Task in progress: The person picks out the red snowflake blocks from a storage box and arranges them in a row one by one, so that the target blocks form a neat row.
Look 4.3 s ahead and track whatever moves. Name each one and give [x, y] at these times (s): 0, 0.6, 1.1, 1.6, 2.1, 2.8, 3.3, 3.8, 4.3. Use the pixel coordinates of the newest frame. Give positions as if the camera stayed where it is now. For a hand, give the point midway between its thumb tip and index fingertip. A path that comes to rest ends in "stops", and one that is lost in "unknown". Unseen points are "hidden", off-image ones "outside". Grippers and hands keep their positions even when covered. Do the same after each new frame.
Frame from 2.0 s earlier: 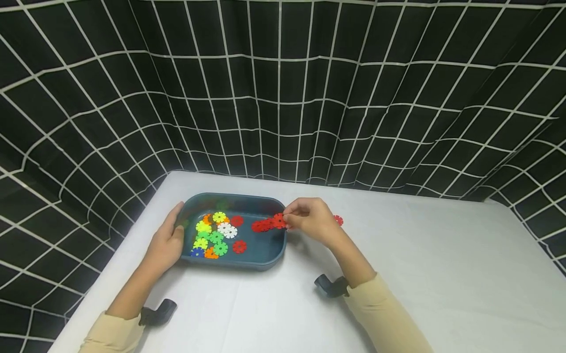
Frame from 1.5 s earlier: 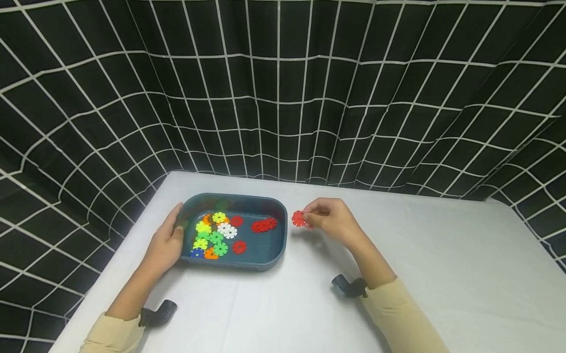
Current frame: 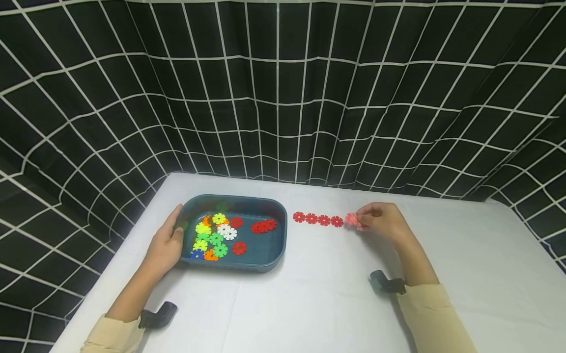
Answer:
red snowflake block: [240, 249] [240, 249] [240, 249] [240, 249] [240, 249] [240, 249] [238, 247] [242, 233] [242, 234]
right hand: [364, 216] [366, 220] [363, 220] [363, 221] [342, 217] [256, 230] [241, 239] [249, 231] [254, 231]

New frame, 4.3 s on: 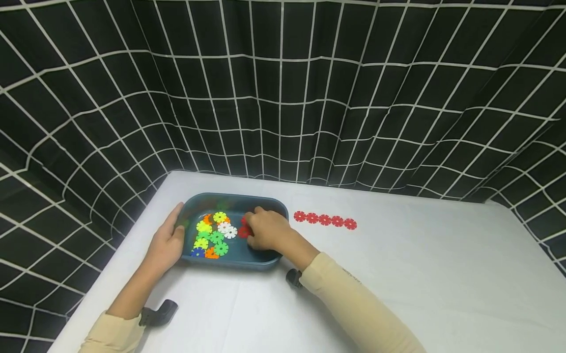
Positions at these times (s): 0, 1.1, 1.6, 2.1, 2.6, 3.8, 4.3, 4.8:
red snowflake block: hidden [246, 219] [245, 217] [247, 219] [252, 218] [269, 219] [278, 217] [289, 217]
right hand: [255, 230] [251, 218] [252, 216] [254, 219] [260, 217] [276, 216] [287, 215] [298, 215]

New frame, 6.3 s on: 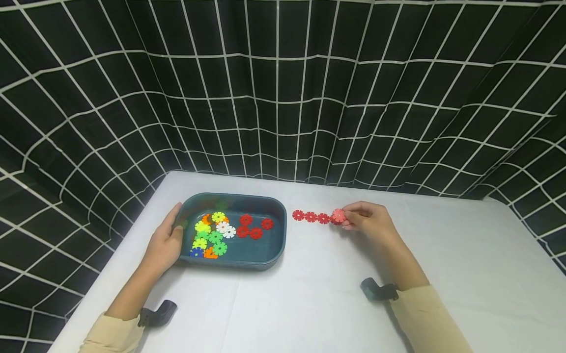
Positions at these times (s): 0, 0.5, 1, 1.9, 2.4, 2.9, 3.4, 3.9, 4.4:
red snowflake block: [339, 216] [356, 217] [364, 223] stops
right hand: [349, 213] [367, 214] [375, 219] [377, 217] [349, 208] [275, 211] [247, 232] [250, 241] [255, 241]

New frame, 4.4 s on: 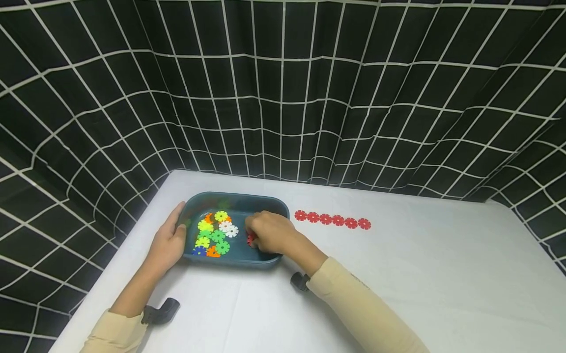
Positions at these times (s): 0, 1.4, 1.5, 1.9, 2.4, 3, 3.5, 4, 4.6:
red snowflake block: [250, 239] [247, 225] [247, 224] [251, 222] [259, 222] [277, 217] [291, 218] [308, 218] [337, 218]
right hand: [258, 240] [255, 222] [256, 222] [260, 218] [273, 217] [290, 215] [304, 216] [320, 216] [350, 217]

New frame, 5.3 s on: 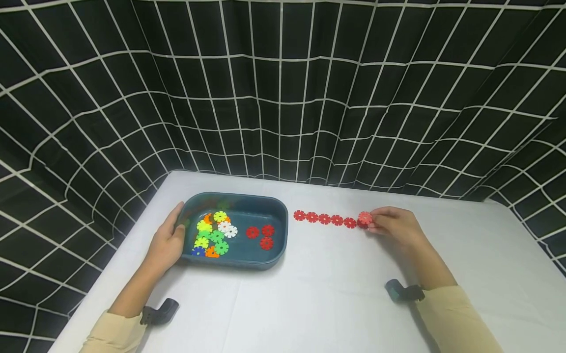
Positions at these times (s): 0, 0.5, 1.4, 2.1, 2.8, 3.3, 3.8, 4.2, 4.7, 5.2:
red snowflake block: [365, 219] [378, 223] [377, 226] hidden hidden hidden hidden [375, 226] stops
right hand: [377, 216] [390, 219] [386, 221] [376, 233] [377, 235] [373, 236] [367, 236] [333, 225] [263, 240] [256, 240]

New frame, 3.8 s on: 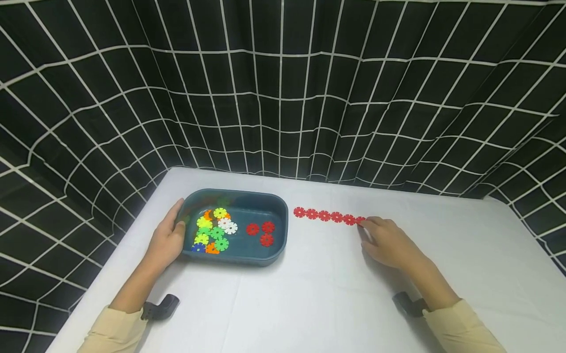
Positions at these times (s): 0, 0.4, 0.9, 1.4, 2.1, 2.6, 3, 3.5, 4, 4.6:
red snowflake block: [253, 229] [253, 229] [253, 229] hidden hidden [256, 235] [254, 239] [247, 235] [250, 228] [262, 221]
right hand: [366, 233] [333, 223] [263, 237] [256, 237] [261, 240] [263, 244] [262, 245] [251, 238] [257, 226] [273, 219]

